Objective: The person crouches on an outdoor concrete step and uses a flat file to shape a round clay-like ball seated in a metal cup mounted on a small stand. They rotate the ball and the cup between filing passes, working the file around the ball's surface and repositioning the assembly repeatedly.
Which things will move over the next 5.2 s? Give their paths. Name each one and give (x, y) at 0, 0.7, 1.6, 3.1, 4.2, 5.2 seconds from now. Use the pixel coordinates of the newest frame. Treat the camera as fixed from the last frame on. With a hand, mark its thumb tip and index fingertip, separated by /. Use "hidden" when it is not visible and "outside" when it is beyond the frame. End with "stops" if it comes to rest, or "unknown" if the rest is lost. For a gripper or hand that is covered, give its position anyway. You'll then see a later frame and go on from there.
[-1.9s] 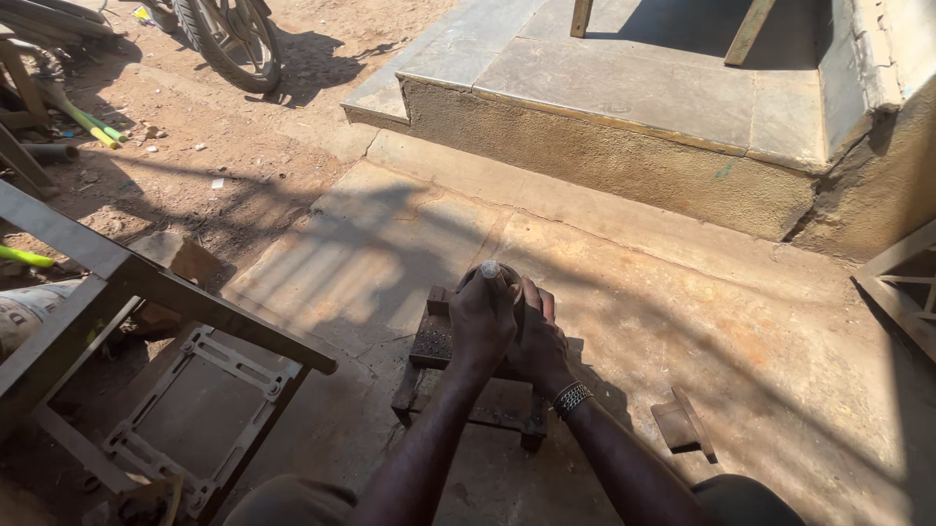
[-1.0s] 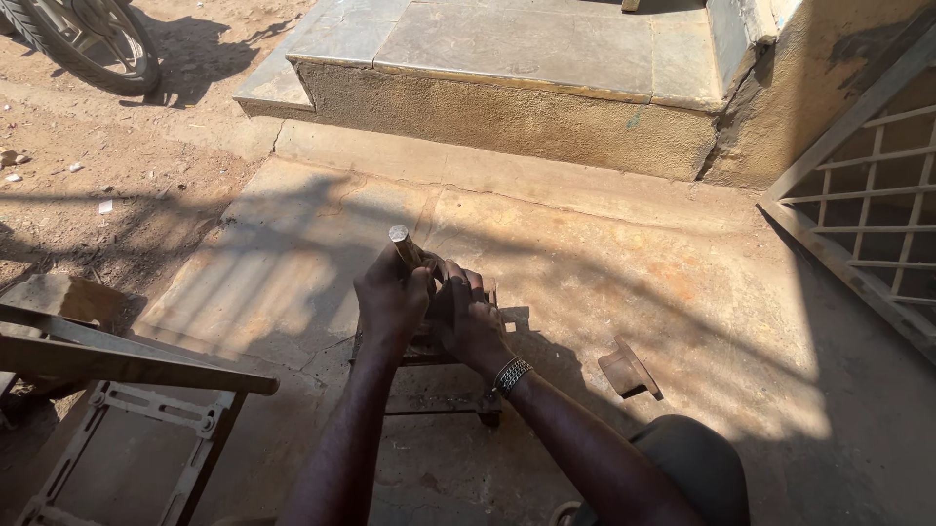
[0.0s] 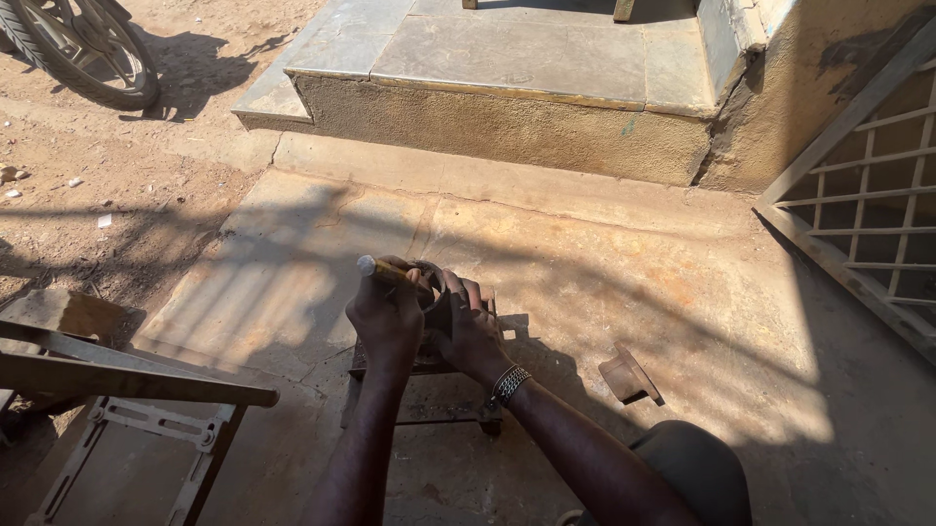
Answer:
yellow flat chisel-like file: (389, 273) (391, 266) (389, 277) (382, 262) (390, 267) (423, 264)
left hand: (407, 265)/(399, 259) (412, 271)/(410, 269) (408, 269)/(397, 262) (395, 262)/(383, 259) (410, 277)/(398, 265) (434, 278)/(423, 257)

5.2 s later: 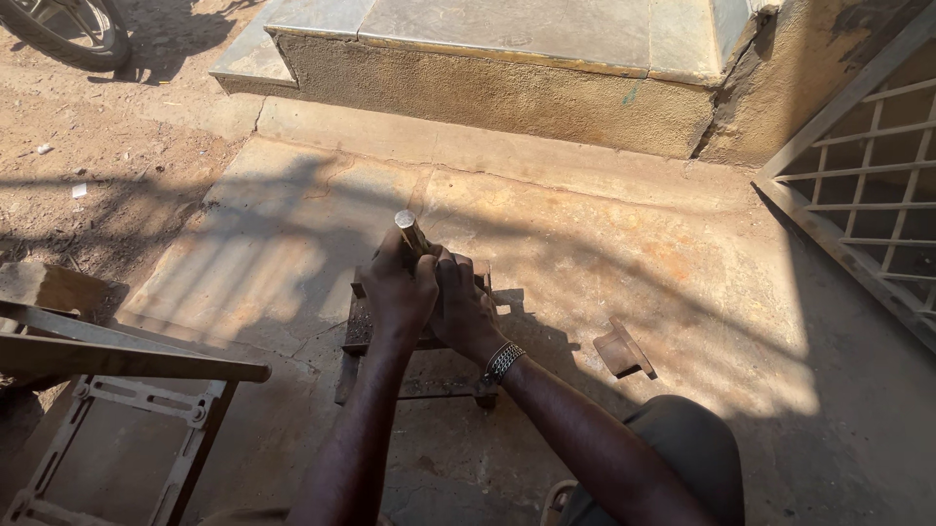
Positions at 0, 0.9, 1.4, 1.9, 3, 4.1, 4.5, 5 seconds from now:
yellow flat chisel-like file: (415, 237) (404, 251) (397, 247) (411, 244) (407, 243) (415, 235) stops

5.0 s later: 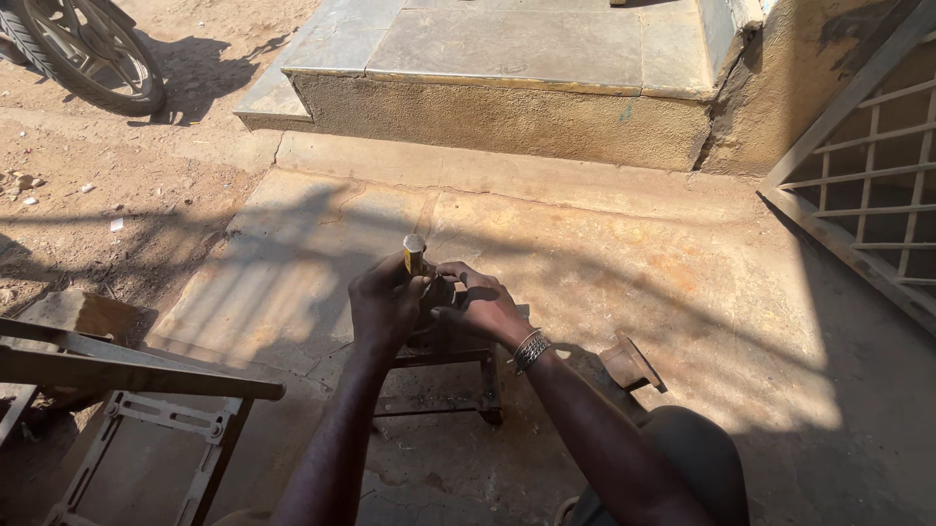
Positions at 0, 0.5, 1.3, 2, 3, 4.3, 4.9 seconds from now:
yellow flat chisel-like file: (415, 260) (484, 257) (495, 253) (455, 242) (466, 245) (464, 250) (464, 239)
metal cup with brown ball: (436, 298) (413, 298) (428, 287) stops
left hand: (423, 275)/(422, 250) (410, 281)/(364, 222) (449, 321)/(400, 254) (460, 309)/(406, 255) stops
right hand: (434, 315)/(439, 269) (473, 268)/(487, 253) (485, 253)/(500, 232) (440, 253)/(456, 241) (447, 252)/(462, 243) (447, 253)/(461, 242) (450, 251)/(468, 245)

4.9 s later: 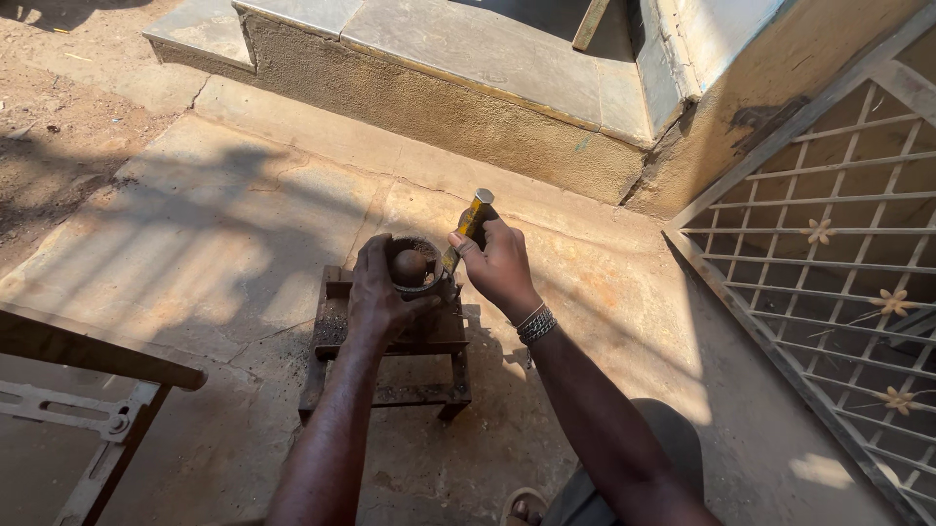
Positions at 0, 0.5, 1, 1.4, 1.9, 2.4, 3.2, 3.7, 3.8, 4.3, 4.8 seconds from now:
yellow flat chisel-like file: (465, 228) (466, 229) (480, 223) (463, 234) (461, 235) (460, 239) (523, 249) (458, 257) (475, 253) (487, 249) (485, 247)
left hand: (437, 301)/(386, 234) (439, 300)/(386, 233) (439, 301)/(390, 236) (442, 299)/(380, 232) (440, 298)/(376, 231) (440, 300)/(375, 233) (432, 315)/(390, 221) (448, 296)/(387, 230) (451, 295)/(388, 229) stops
right hand: (452, 238)/(465, 235) (452, 238)/(461, 241) (464, 225)/(467, 219) (452, 245)/(464, 248) (448, 248)/(460, 249) (444, 254)/(456, 256) (512, 245)/(512, 240) (442, 269)/(454, 261) (456, 259)/(463, 248) (465, 250)/(471, 245) (459, 250)/(469, 241)

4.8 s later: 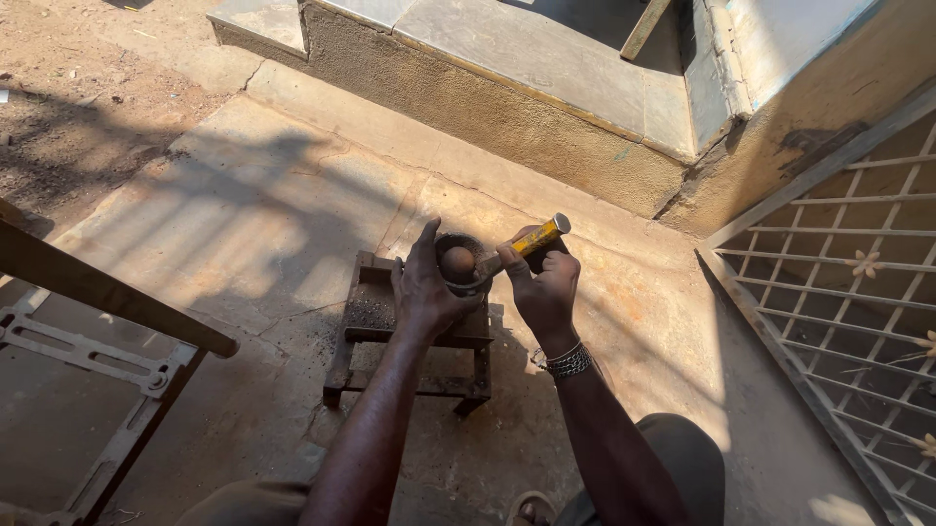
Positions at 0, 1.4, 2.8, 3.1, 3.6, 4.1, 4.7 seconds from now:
right hand: (498, 246)/(508, 239) (489, 258)/(500, 255) (525, 240)/(527, 236) (501, 250)/(514, 253) (505, 249)/(517, 261) (509, 251)/(514, 248) (508, 242)/(513, 242)

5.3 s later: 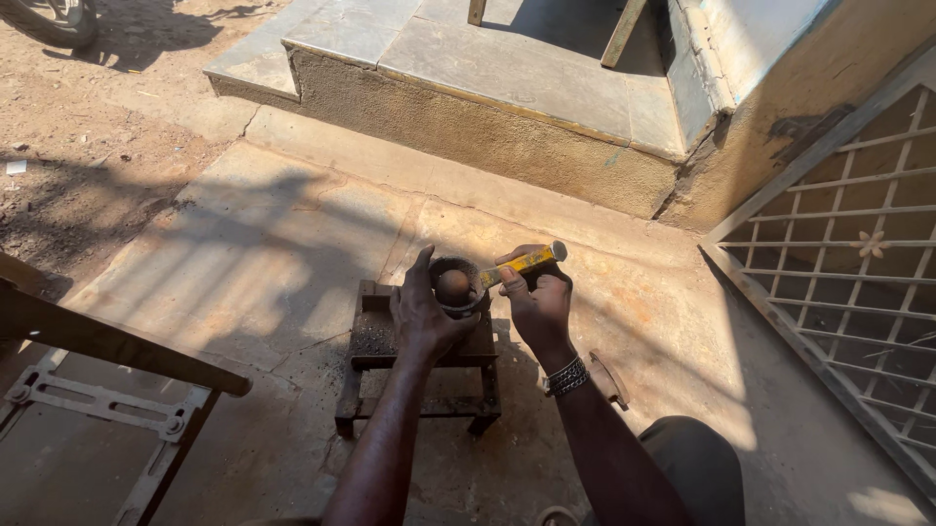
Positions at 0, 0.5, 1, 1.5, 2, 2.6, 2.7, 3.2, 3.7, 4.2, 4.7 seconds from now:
yellow flat chisel-like file: (521, 264) (518, 270) (507, 279) (525, 274) (535, 264) (501, 272) (515, 270) (510, 272) (517, 274) (563, 288) (536, 298)
left hand: (482, 314)/(426, 246) (483, 313)/(425, 246) (479, 314)/(426, 247) (479, 319)/(424, 247) (481, 317)/(427, 249) (483, 316)/(428, 247) (481, 316)/(427, 247) (479, 316)/(427, 247) (480, 318)/(425, 247) (478, 330)/(434, 251) (468, 333)/(419, 254)
right hand: (505, 261)/(505, 255) (499, 268)/(500, 264) (486, 281)/(485, 274) (510, 270)/(507, 266) (517, 262)/(517, 257) (487, 280)/(492, 271) (495, 278)/(501, 273) (488, 277)/(494, 275) (503, 275)/(507, 270) (548, 282)/(555, 277) (517, 291)/(523, 285)

